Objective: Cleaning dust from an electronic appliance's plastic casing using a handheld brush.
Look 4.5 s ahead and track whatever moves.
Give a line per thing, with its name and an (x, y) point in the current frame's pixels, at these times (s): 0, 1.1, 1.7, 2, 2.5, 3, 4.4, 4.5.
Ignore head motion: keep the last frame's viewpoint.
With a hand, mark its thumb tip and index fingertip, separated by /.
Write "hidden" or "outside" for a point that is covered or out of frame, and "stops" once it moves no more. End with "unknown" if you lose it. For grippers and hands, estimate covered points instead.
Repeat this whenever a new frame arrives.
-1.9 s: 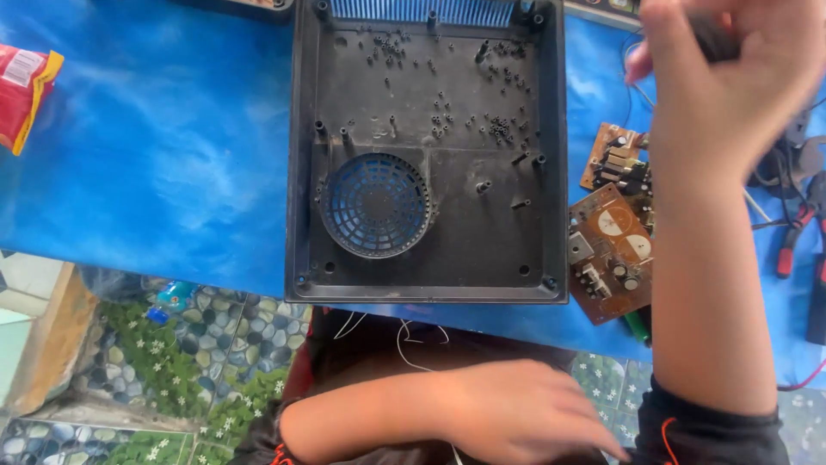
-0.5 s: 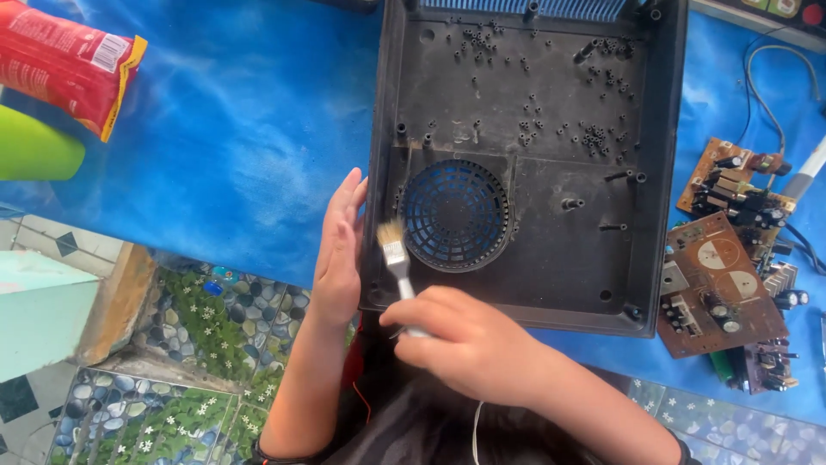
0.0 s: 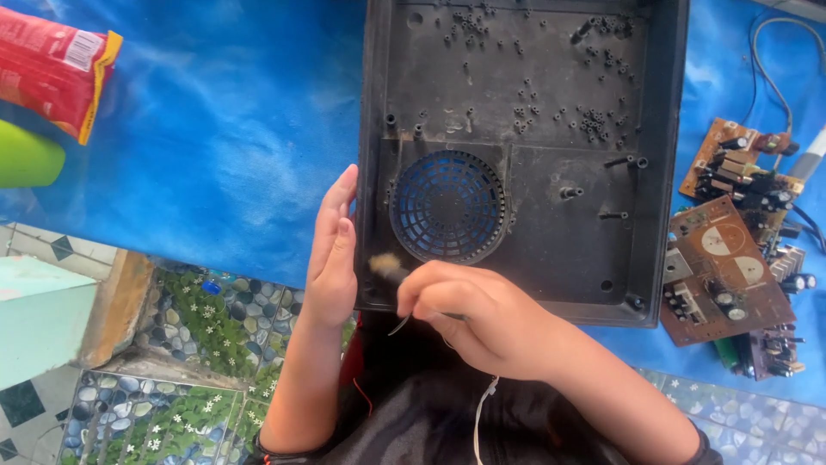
small paintbrush with tan bristles: (423, 289) (674, 296) (668, 286) (675, 297) (664, 315) (597, 325) (675, 152) (662, 150)
left hand: (344, 222)/(349, 175) (365, 224)/(362, 181) (361, 226)/(362, 183) (360, 225)/(362, 185) (358, 224)/(362, 184) (359, 224)/(366, 184) stops
right hand: (433, 313)/(422, 313) (672, 285)/(665, 321) (666, 290)/(656, 293) (674, 308)/(659, 308) (667, 313)/(662, 323) (619, 330)/(602, 344) (655, 163)/(651, 157) (651, 152)/(648, 141)

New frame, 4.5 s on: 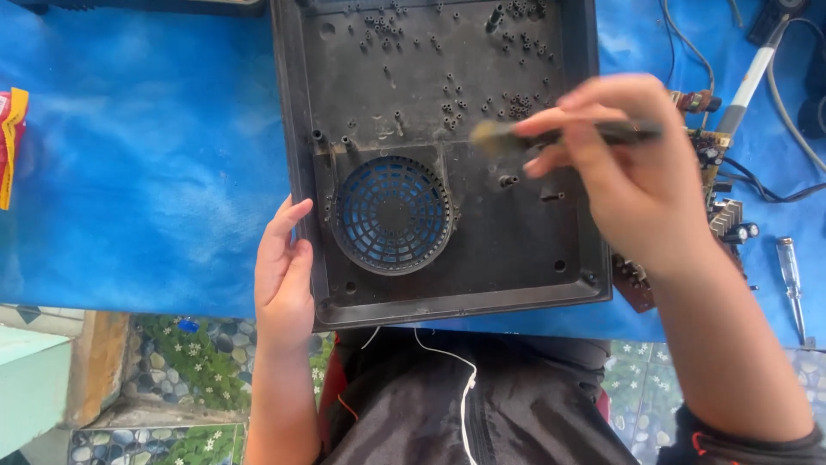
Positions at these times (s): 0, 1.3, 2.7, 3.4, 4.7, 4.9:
small paintbrush with tan bristles: (568, 133) (466, 226) (317, 166) (279, 190) (336, 77) (353, 50)
left hand: (299, 246)/(306, 207) (300, 244)/(310, 206) (297, 244)/(277, 192) (266, 236)/(293, 190) (263, 242)/(284, 190) (267, 239)/(286, 195)
right hand: (559, 136)/(554, 126) (476, 252)/(463, 252) (314, 179)/(295, 184) (237, 200)/(232, 198) (324, 72)/(293, 83) (325, 58)/(306, 62)

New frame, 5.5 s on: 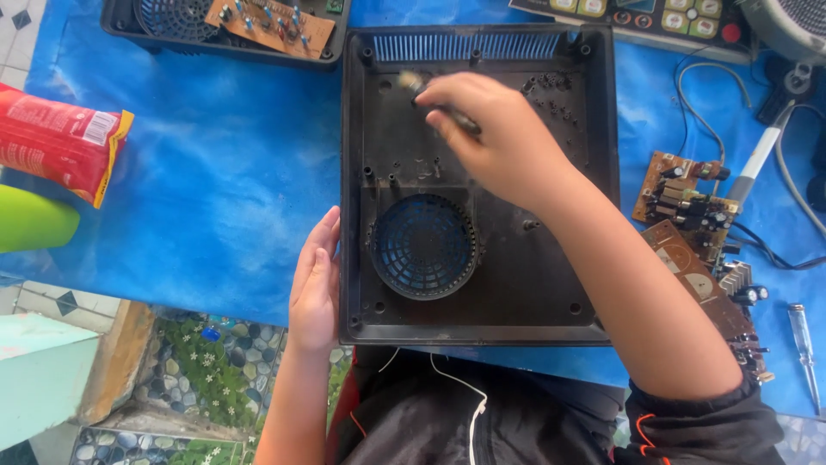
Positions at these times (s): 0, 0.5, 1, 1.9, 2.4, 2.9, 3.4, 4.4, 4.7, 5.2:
small paintbrush with tan bristles: (441, 106) (437, 61) (390, 60) (539, 11) (580, 31) (600, 38) (618, 124) (633, 256) (657, 261) (635, 230)
left hand: (319, 250)/(334, 214) (323, 249)/(337, 213) (323, 250)/(336, 213) (327, 250)/(344, 215) (352, 258)/(347, 217) (349, 259)/(352, 219) (350, 267)/(358, 226) (348, 266)/(356, 228) stops
right hand: (436, 115)/(424, 103) (430, 58)/(413, 55) (386, 73)/(369, 59) outside outside/(580, 5) (614, 3)/outside (606, 121)/(584, 138) (607, 267)/(597, 272) (642, 247)/(632, 272) (627, 228)/(622, 260)

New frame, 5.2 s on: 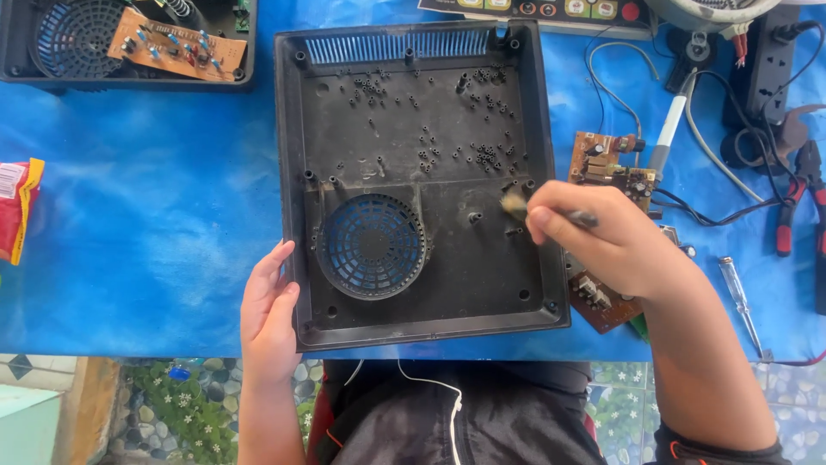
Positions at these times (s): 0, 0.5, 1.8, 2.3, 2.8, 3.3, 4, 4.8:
small paintbrush with tan bristles: (550, 212) (572, 288) (432, 328) (456, 318) (366, 299) (350, 312) (370, 304) (541, 331)
left hand: (288, 286)/(290, 247) (288, 285)/(287, 247) (287, 279)/(290, 244) (285, 278)/(291, 244) (288, 278)/(294, 245) (287, 277)/(294, 244) (285, 278)/(282, 238) (274, 239)/(294, 248)
right hand: (541, 210)/(543, 242) (563, 288)/(555, 310) (416, 334)/(421, 343) (426, 311)/(432, 314) (346, 280)/(358, 304) (335, 314)/(343, 328) (356, 303)/(345, 326) (604, 356)/(557, 350)

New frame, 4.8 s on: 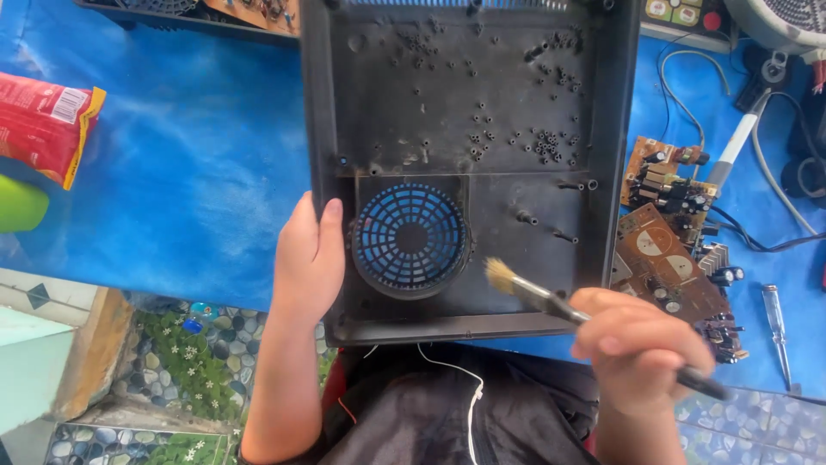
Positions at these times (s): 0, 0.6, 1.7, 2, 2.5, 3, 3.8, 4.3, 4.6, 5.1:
black plastic appliance casing: (467, 165) (347, 45) (607, 206) (296, 42) (397, 106) (419, 136) (454, 178) (454, 169) (458, 168) (450, 171)
small paintbrush with tan bristles: (600, 327) (667, 340) (652, 332) (648, 330) (654, 336) (642, 321) (531, 271) (531, 258) stops
left hand: (329, 202)/(344, 214) (291, 197)/(256, 170) (365, 207)/(344, 206) (262, 160)/(214, 134) (276, 177)/(276, 144) (295, 174)/(302, 147) (332, 181)/(347, 173) (329, 174)/(347, 165) (324, 175)/(322, 150) (319, 180)/(323, 151)
right hand: (671, 358)/(612, 348) (775, 368)/(704, 354) (734, 312)/(730, 322) (735, 337)/(685, 341) (747, 326)/(693, 341) (719, 310)/(673, 321) (572, 368)/(558, 347) (599, 388)/(590, 399) (558, 367)/(559, 349) (569, 395)/(568, 371)

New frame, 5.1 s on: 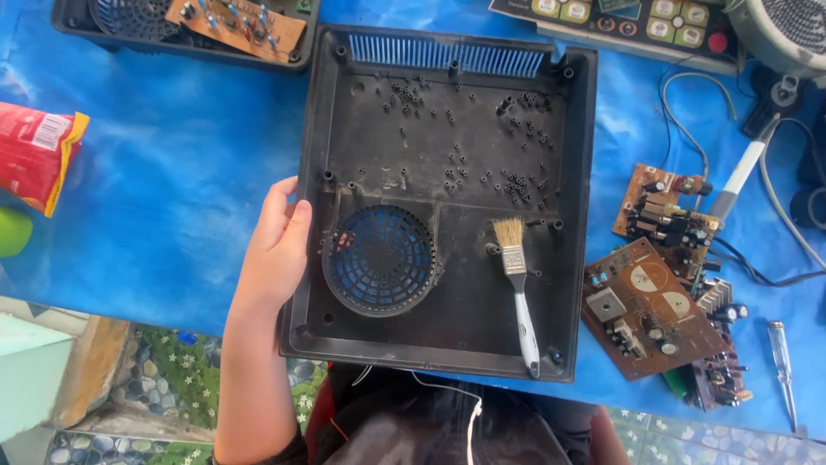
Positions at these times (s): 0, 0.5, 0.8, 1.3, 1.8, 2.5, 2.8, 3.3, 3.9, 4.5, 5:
black plastic appliance casing: (441, 200) (449, 203) (455, 197) (456, 199) (460, 201) (455, 213) (452, 211) (454, 205) stops
small paintbrush with tan bristles: (520, 294) (520, 294) (520, 294) (645, 200) (545, 167) (437, 72) (403, 54) (372, 93) (470, 116) (591, 134) (595, 151)
left hand: (304, 210)/(310, 179) (314, 209)/(322, 182) (320, 191)/(324, 195) (321, 115)/(315, 147) (321, 112)/(318, 143) (317, 121)/(315, 147) (316, 131)/(318, 149) (317, 132)/(329, 145) (316, 129)/(318, 145) (315, 127)/(310, 145) (324, 112)/(315, 139)
right hand: (570, 417)/(569, 392) (593, 441)/(587, 434) (598, 388)/(547, 353) (629, 212)/(628, 200) (533, 170)/(527, 168) (427, 83)/(416, 78) (391, 67)/(381, 64) (358, 103)/(342, 93) (453, 132)/(434, 127) (583, 143)/(568, 138) (571, 169)/(566, 169)

